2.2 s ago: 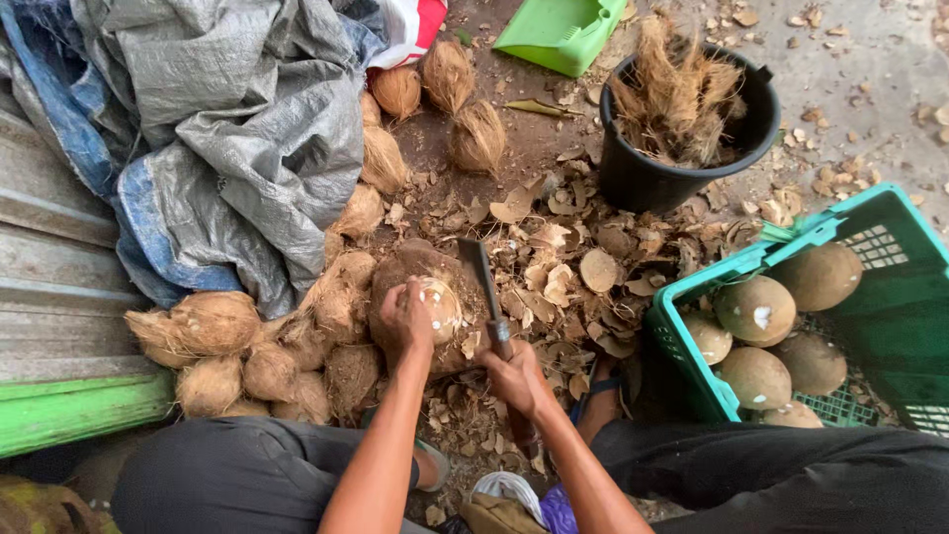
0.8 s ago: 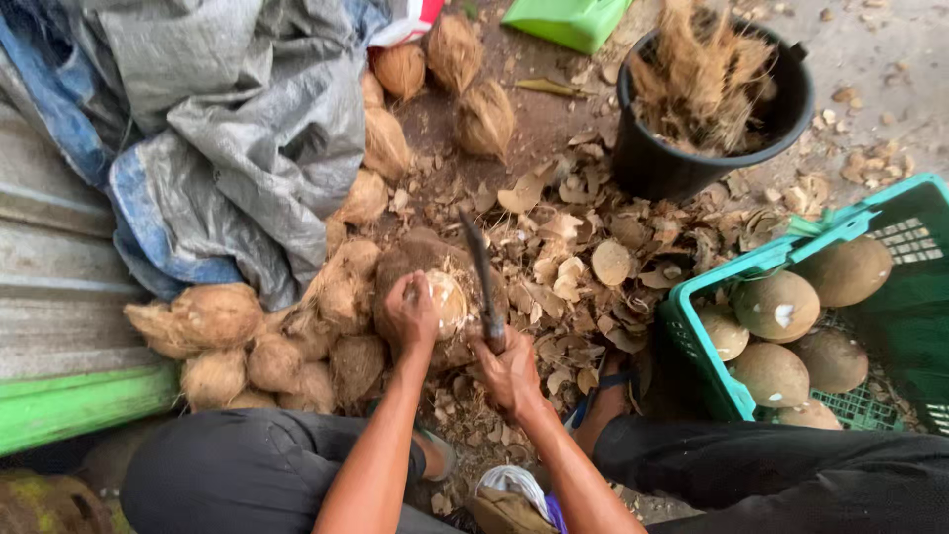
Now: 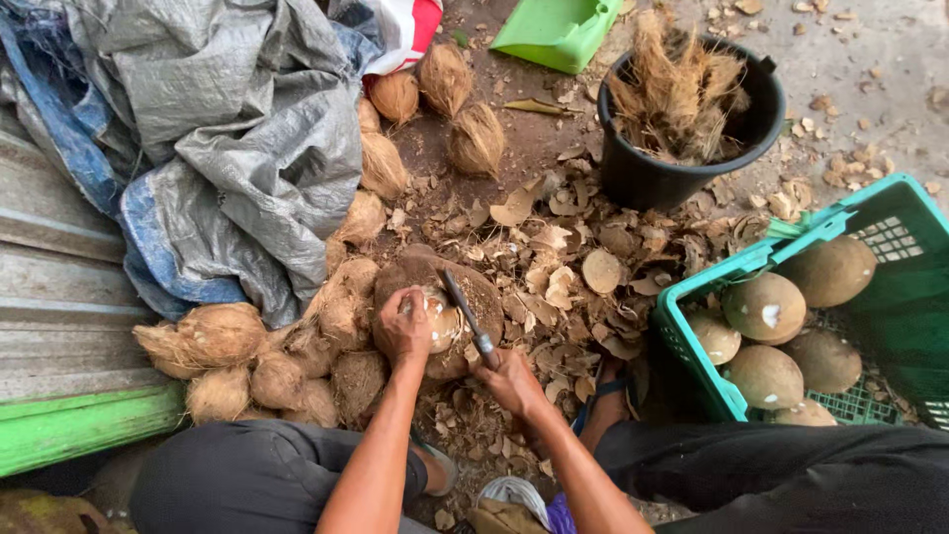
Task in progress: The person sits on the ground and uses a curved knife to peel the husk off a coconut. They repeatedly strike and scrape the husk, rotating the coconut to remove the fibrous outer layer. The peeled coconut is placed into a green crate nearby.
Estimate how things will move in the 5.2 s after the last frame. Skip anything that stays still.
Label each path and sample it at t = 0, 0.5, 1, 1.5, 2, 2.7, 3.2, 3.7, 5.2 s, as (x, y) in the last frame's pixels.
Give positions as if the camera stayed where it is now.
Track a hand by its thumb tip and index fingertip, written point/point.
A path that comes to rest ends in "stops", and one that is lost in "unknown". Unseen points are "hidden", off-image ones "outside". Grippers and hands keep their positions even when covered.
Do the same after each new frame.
curved knife with wooden handle: (483, 343) (486, 346) (490, 335) (491, 324) (512, 309) (482, 341) (486, 343) stops
left hand: (415, 289)/(415, 293) (420, 287)/(421, 290) (445, 312)/(412, 290) (436, 305)/(411, 280) (449, 314)/(411, 285) (433, 292)/(424, 295) (422, 287)/(418, 298) (423, 286)/(413, 299) (434, 304)/(428, 284)
right hand: (471, 365)/(493, 379) (480, 372)/(490, 379) (478, 362)/(489, 374) (490, 350)/(492, 352) (505, 337)/(512, 337) (474, 355)/(485, 367) (479, 356)/(490, 376) (478, 362)/(488, 367) (474, 356)/(486, 376)

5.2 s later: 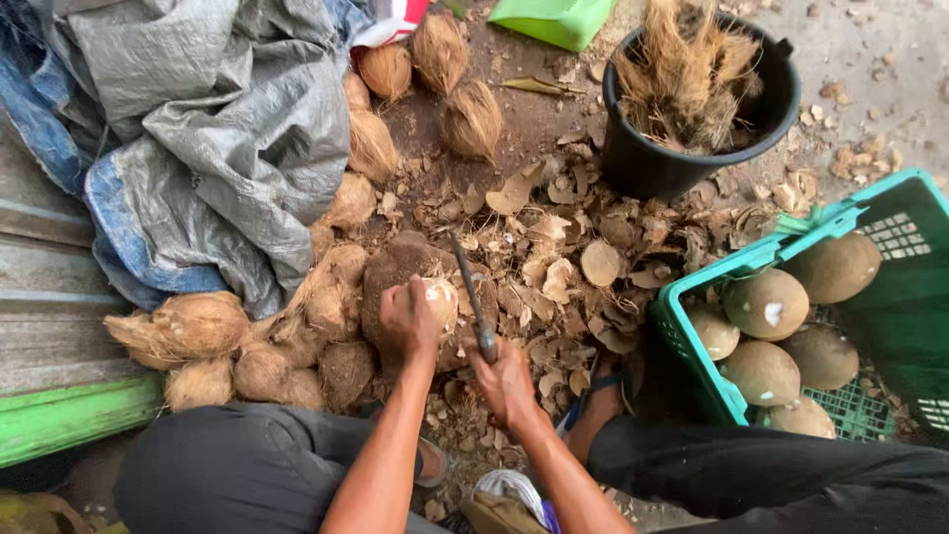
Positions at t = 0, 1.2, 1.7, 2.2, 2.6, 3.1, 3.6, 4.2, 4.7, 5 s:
left hand: (426, 293)/(419, 272) (413, 282)/(411, 295) (430, 283)/(411, 273) (421, 279)/(424, 280) (427, 284)/(424, 282) (436, 286)/(430, 285) (438, 285)/(429, 276) (435, 287)/(427, 282) (434, 282)/(422, 271) (440, 282)/(435, 276)
right hand: (467, 348)/(479, 369) (469, 343)/(479, 365) (478, 346)/(493, 342) (483, 357)/(484, 362) (480, 366)/(485, 366) (483, 368)/(481, 375) (481, 356)/(489, 361) (474, 357)/(489, 372) (485, 356)/(501, 364) (484, 362)/(495, 374)

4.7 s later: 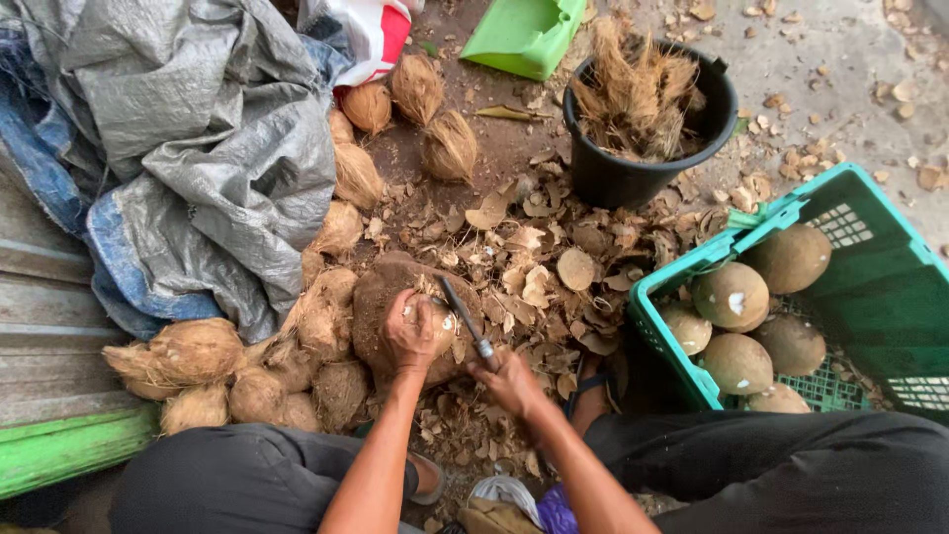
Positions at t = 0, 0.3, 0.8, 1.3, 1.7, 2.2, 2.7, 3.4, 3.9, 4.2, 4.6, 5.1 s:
left hand: (422, 300)/(411, 291) (428, 299)/(423, 295) (434, 303)/(429, 301) (413, 307)/(410, 308) (411, 301)/(407, 301) (413, 310)/(416, 315) (426, 310)/(407, 318) (411, 290)/(407, 292) (415, 293)/(419, 297) (418, 295)/(414, 293) stops
right hand: (476, 369)/(493, 376) (476, 374)/(487, 385) (480, 368)/(492, 379) (474, 376)/(489, 390) (480, 363)/(490, 372) (472, 366)/(487, 382) (466, 376)/(477, 390) (467, 356)/(481, 378) (475, 363)/(485, 374) (469, 360)/(486, 384) (473, 375)/(487, 383) (468, 374)/(492, 390)

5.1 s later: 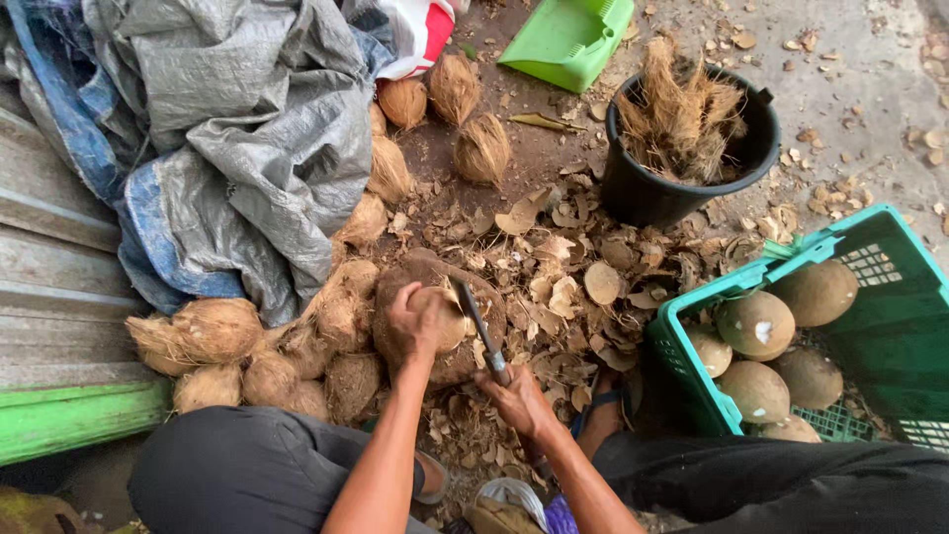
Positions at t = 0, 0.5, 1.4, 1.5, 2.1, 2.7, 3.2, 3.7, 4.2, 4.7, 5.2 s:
peeled coconut with white patches: (436, 317) (441, 325) (444, 324) (443, 322) (427, 330) (431, 333) (430, 332) (435, 326) (434, 321) (440, 328) (434, 337)
left hand: (440, 294)/(425, 291) (434, 290)/(438, 296) (441, 292)/(436, 291) (442, 293)/(438, 286) (418, 300)/(420, 301) (430, 309)/(429, 305) (437, 308)/(432, 297) (453, 311)/(433, 296) (435, 290)/(427, 298) (435, 295)/(434, 303) (429, 315)/(412, 307)
right hand: (479, 377)/(501, 395) (482, 370)/(491, 389) (482, 377)/(501, 394) (483, 380)/(499, 398) (477, 373)/(491, 395) (481, 377)/(491, 385) (488, 385)/(502, 393) (473, 370)/(486, 386) (477, 368)/(479, 377) (478, 369)/(491, 384) (488, 367)/(501, 379)

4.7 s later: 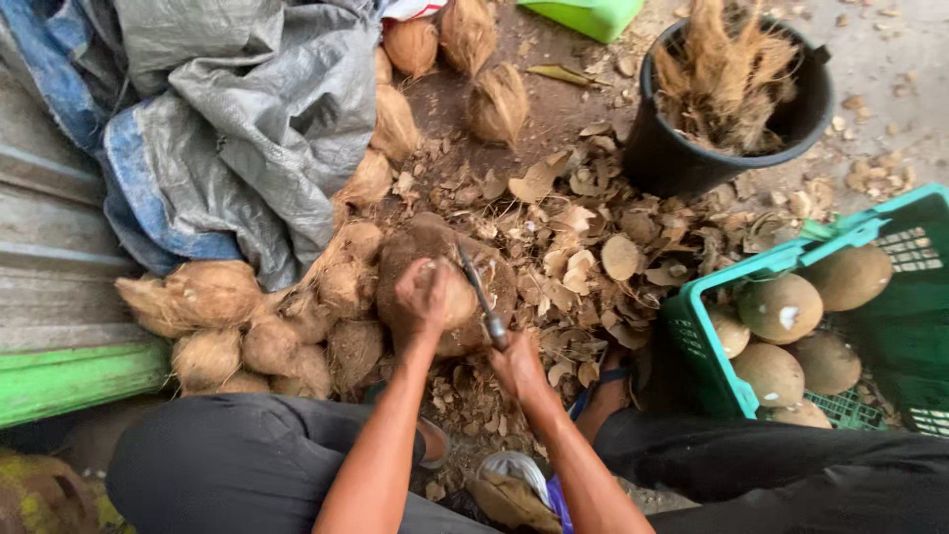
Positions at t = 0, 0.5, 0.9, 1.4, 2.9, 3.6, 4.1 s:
curved knife with wooden handle: (494, 326) (497, 319) (486, 313) (537, 291) (505, 346) (514, 391) (482, 310)
peeled coconut with white patches: (443, 295) (437, 304) (424, 317) (447, 305) (844, 405) stops
fibrous brown coconut: (495, 104) (495, 104) (495, 104) (495, 104) (495, 104) (502, 111) (373, 212)
left hand: (441, 262)/(439, 270) (434, 283)/(416, 272) (414, 297)/(408, 286) (468, 324)/(440, 274) (494, 170)/(452, 153) (518, 156)/(461, 120) (398, 230)/(320, 211)
right hand: (482, 340)/(495, 354) (492, 337)/(504, 349) (482, 336)/(498, 346) (518, 308)/(525, 325) (495, 360)/(502, 367) (501, 398)/(511, 396) (471, 332)/(480, 346)

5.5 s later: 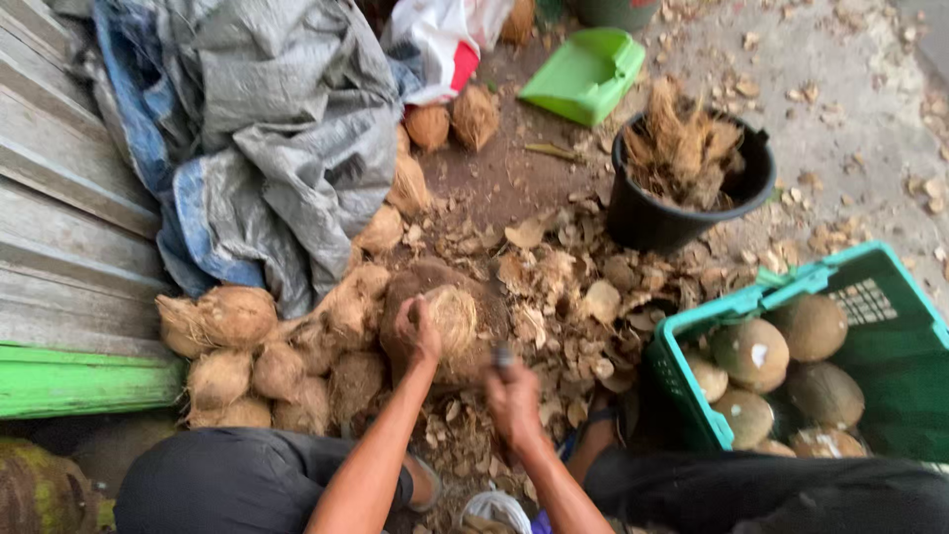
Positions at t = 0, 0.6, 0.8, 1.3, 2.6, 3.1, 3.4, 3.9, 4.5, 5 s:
curved knife with wooden handle: (503, 359) (498, 349) (545, 318) (519, 352) (525, 331) (533, 337) stops
left hand: (421, 294)/(423, 298) (432, 300)/(426, 294) (428, 304)/(425, 300) (429, 314)/(423, 306) (447, 312)/(419, 295) (451, 313)/(431, 295) (449, 317)/(434, 295) (446, 309)/(424, 293) (459, 302)/(435, 294) (464, 292)/(437, 287)
right hand: (486, 362)/(488, 378) (483, 366)/(494, 383) (509, 342)/(510, 369) (487, 359)/(492, 374) (512, 356)/(519, 367) (462, 341)/(459, 297) (464, 352)/(467, 317) (472, 341)/(467, 329) (457, 382)/(468, 385) (475, 384)/(490, 365)

